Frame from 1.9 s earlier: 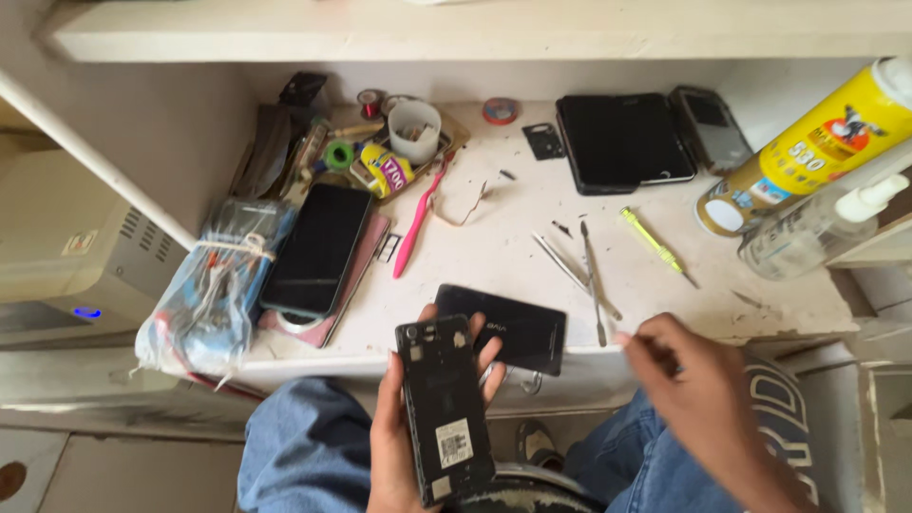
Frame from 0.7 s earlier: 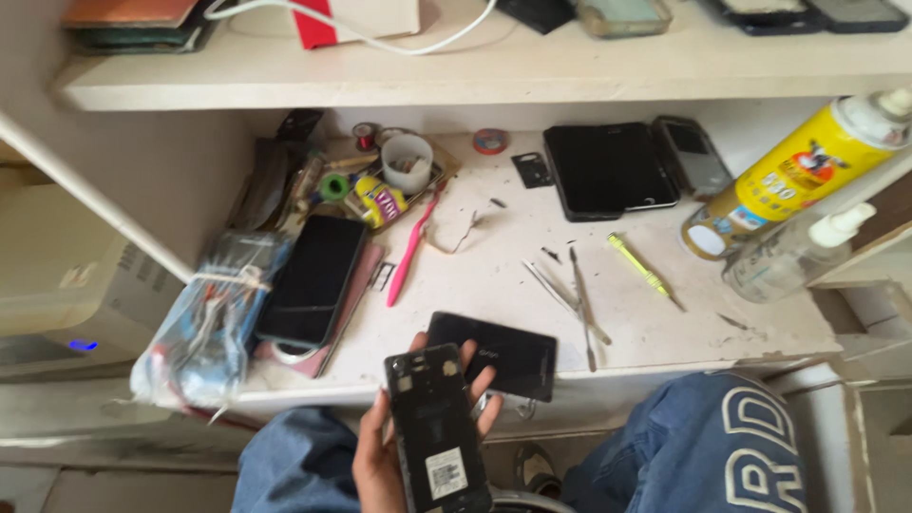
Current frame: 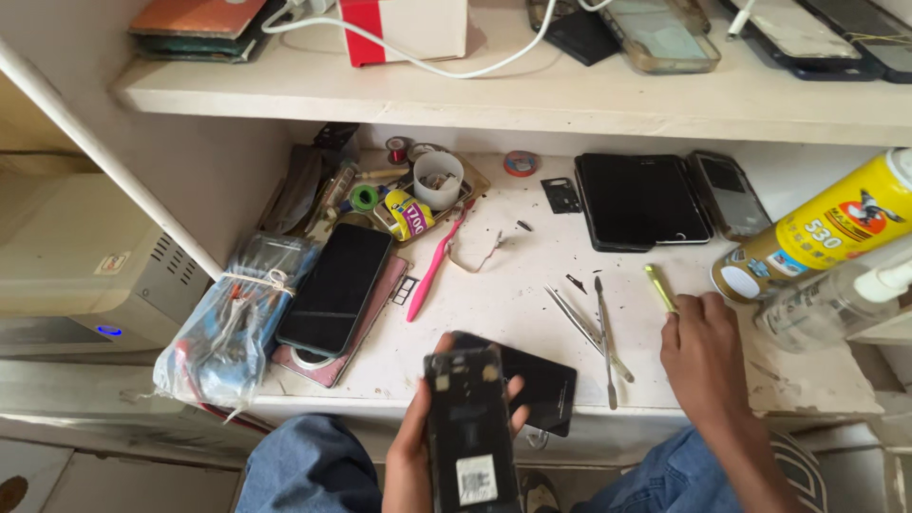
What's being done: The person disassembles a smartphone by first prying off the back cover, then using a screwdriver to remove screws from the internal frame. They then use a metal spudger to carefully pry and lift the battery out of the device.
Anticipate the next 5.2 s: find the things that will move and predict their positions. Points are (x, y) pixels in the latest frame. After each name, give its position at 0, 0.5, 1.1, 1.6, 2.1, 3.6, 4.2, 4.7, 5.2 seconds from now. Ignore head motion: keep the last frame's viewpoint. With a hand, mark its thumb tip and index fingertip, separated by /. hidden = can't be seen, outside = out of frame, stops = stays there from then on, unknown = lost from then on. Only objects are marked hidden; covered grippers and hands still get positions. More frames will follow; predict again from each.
black smartphone with exposed inner frame and white label: (470, 435) (481, 393) (484, 401) stops
yellow-green precision screwdriver: (665, 296) (598, 404) (585, 459) (580, 425) (546, 401) stops
left hand: (415, 380)/(446, 332) (436, 339)/(469, 297) (439, 345)/(476, 303) (440, 348)/(478, 306) (448, 353)/(487, 315) stops
right hand: (669, 318)/(677, 303) (607, 423)/(598, 345) (581, 439)/(607, 395) (600, 404)/(621, 387) (567, 391)/(591, 379) (557, 414)/(580, 380) (560, 409)/(587, 380) (554, 409)/(580, 380) (558, 407)/(576, 388)

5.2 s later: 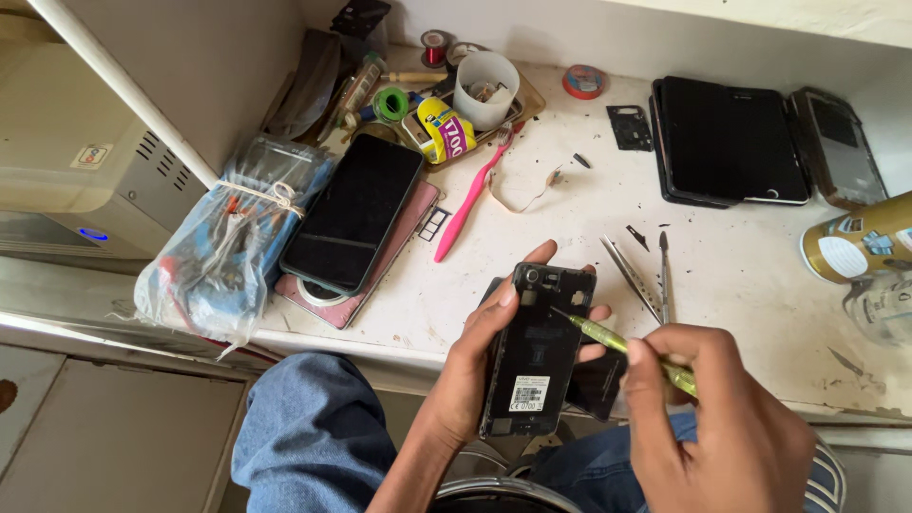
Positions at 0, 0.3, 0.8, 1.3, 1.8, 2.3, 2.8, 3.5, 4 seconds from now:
yellow-green precision screwdriver: (630, 351) (622, 351) (613, 358) (610, 344) (607, 346) (596, 382) (588, 385) (604, 384) (640, 460)
left hand: (508, 287)/(551, 246) (501, 285)/(544, 247) (504, 285)/(545, 252) (502, 284)/(543, 246) (497, 279)/(534, 237) (495, 276)/(538, 238) (498, 272)/(537, 234) (495, 273)/(537, 235) (485, 268)/(511, 221)
right hand: (628, 360)/(655, 342) (618, 358)/(646, 340) (617, 369)/(627, 358) (612, 369)/(622, 344) (619, 367)/(622, 340) (614, 409)/(618, 379) (611, 398)/(607, 387) (622, 390)/(630, 385) (648, 459)/(671, 450)

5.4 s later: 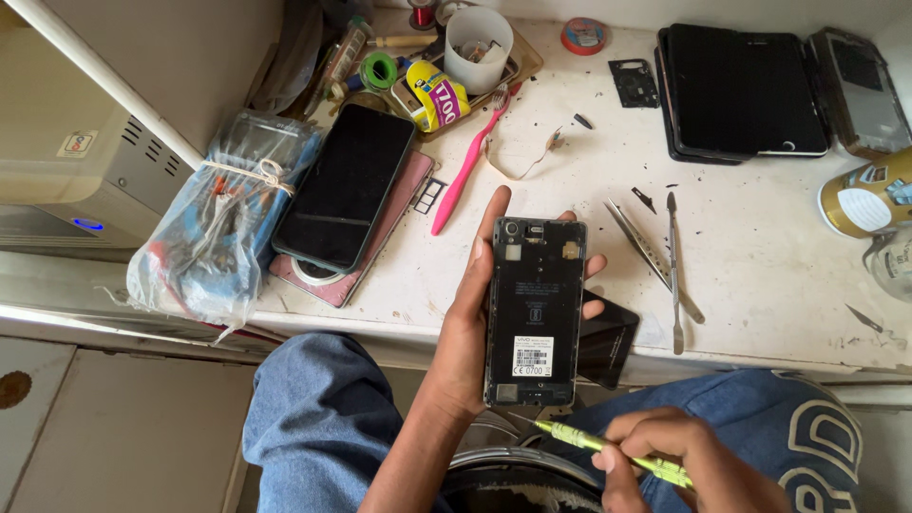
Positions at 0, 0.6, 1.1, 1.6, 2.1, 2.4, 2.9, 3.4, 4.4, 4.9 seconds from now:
yellow-green precision screwdriver: (606, 447) (667, 423) (671, 419) (684, 384) (699, 329) (704, 303) (700, 281) (687, 260) (679, 262) (682, 270)
left hand: (475, 237)/(504, 187) (479, 236)/(504, 185) (478, 236)/(505, 186) (485, 238)/(513, 190) (488, 239)/(526, 194) (490, 239)/(527, 193) (495, 240)/(549, 207) (491, 236)/(544, 206) (494, 241)/(541, 211) (488, 240)/(534, 211)
right hand: (605, 455)/(635, 446) (669, 427)/(693, 418) (676, 432)/(701, 414) (694, 389)/(714, 375) (700, 336)/(732, 326) (706, 303)/(735, 294) (696, 280)/(732, 275) (695, 250)/(707, 253) (658, 269)/(708, 250) (679, 264)/(710, 255)

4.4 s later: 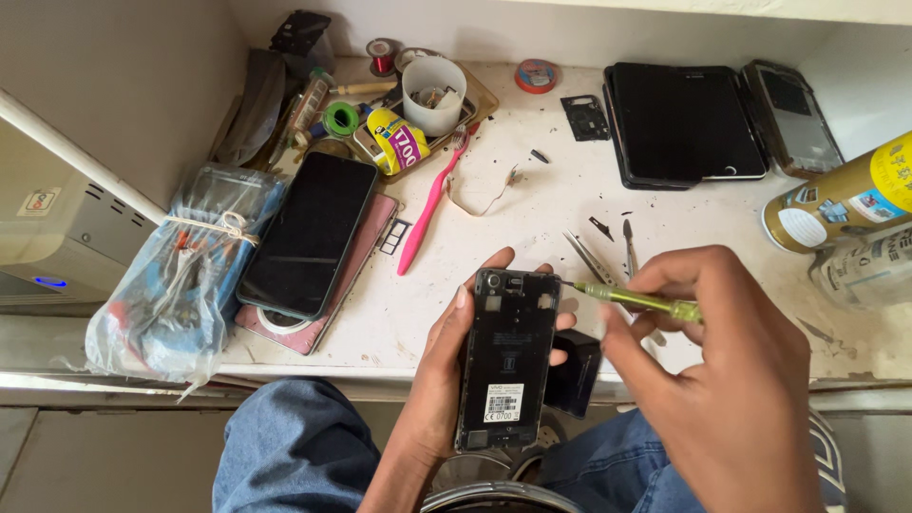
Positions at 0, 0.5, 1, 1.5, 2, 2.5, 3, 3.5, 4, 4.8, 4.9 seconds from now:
black smartphone with exposed inner frame and white label: (507, 359) (504, 359) (505, 361) (507, 360) (502, 358) (503, 360) (501, 359) (502, 356) (501, 355) (508, 299) (562, 288)
yellow-green precision screwdriver: (634, 298) (639, 304) (644, 299) (647, 299) (634, 296) (638, 297) (641, 300) (744, 284) (726, 285) (719, 293) (719, 293)
left hand: (461, 284)/(508, 249) (456, 283)/(501, 249) (460, 285)/(507, 251) (459, 284)/(507, 250) (458, 280)/(503, 249) (459, 283)/(505, 251) (455, 282)/(502, 251) (454, 281)/(503, 249) (452, 280)/(501, 246) (516, 275)/(515, 230) (582, 290)/(576, 221)
right hand: (615, 305)/(659, 286) (635, 298)/(662, 289) (641, 300)/(677, 282) (641, 292)/(679, 285) (630, 300)/(666, 286) (632, 303)/(660, 289) (630, 305)/(668, 296) (737, 289)/(768, 273) (728, 295)/(740, 311) (640, 271)/(606, 262) (639, 252)/(601, 247)

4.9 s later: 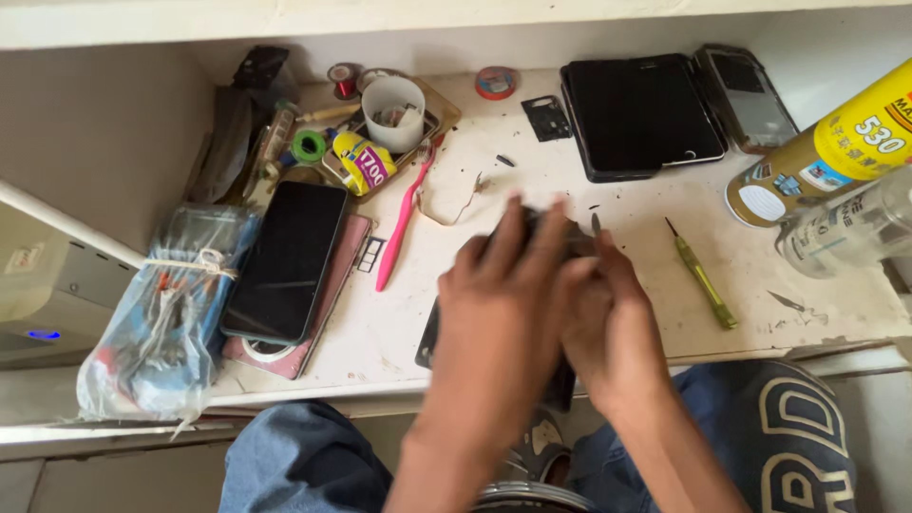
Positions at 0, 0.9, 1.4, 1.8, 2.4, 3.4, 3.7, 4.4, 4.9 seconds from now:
black smartphone with exposed inner frame and white label: (542, 285) (538, 298) (525, 294) (483, 304) (481, 314) (495, 315) (500, 320) (514, 330) (520, 330)
left hand: (558, 286)/(545, 219) (552, 274)/(552, 232) (555, 299)/(527, 232) (478, 267)/(486, 231) (426, 280)/(487, 262) (439, 274)/(504, 255) (447, 277)/(500, 245) (471, 282)/(520, 251) (479, 280)/(543, 278)
right hand: (614, 242)/(577, 240) (603, 246)/(536, 225) (607, 241)/(532, 228) (559, 280)/(512, 248) (503, 389)/(496, 298) (537, 359)/(528, 312) (538, 332)/(534, 280) (541, 311)/(547, 276) (553, 300)/(557, 280)

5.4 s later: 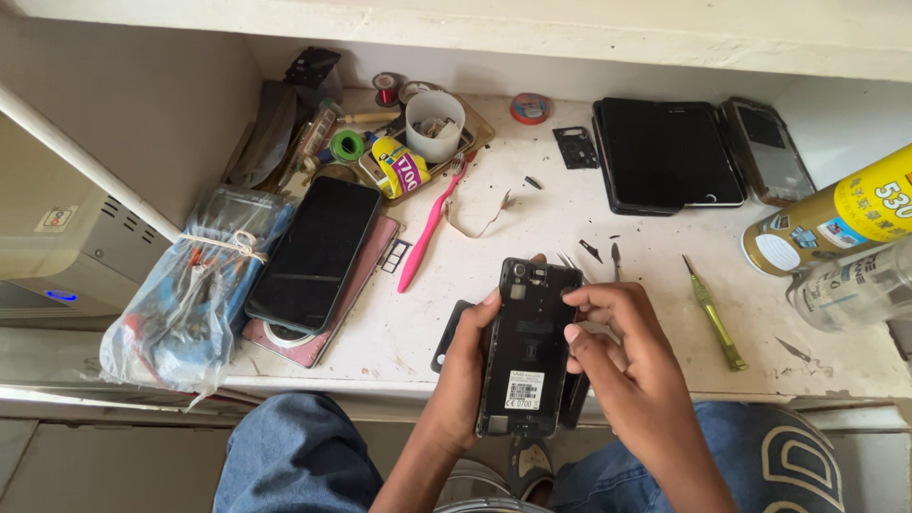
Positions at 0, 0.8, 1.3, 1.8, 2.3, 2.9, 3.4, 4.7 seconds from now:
black smartphone with exposed inner frame and white label: (529, 349) (538, 335) (564, 321) (560, 328) (559, 318) (554, 323) (546, 335) (527, 339)
left hand: (491, 295)/(546, 279) (526, 313)/(514, 247) (559, 337)/(517, 240) (565, 341)/(518, 242) (538, 320)/(519, 253) (511, 310)/(506, 264) (519, 312)/(499, 261) (541, 341)/(460, 249)
right hand: (570, 329)/(566, 303) (533, 391)/(544, 290) (596, 365)/(572, 305) (590, 371)/(576, 307) (557, 389)/(554, 300) (583, 352)/(580, 329) (562, 367)/(569, 330) (546, 383)/(559, 323)

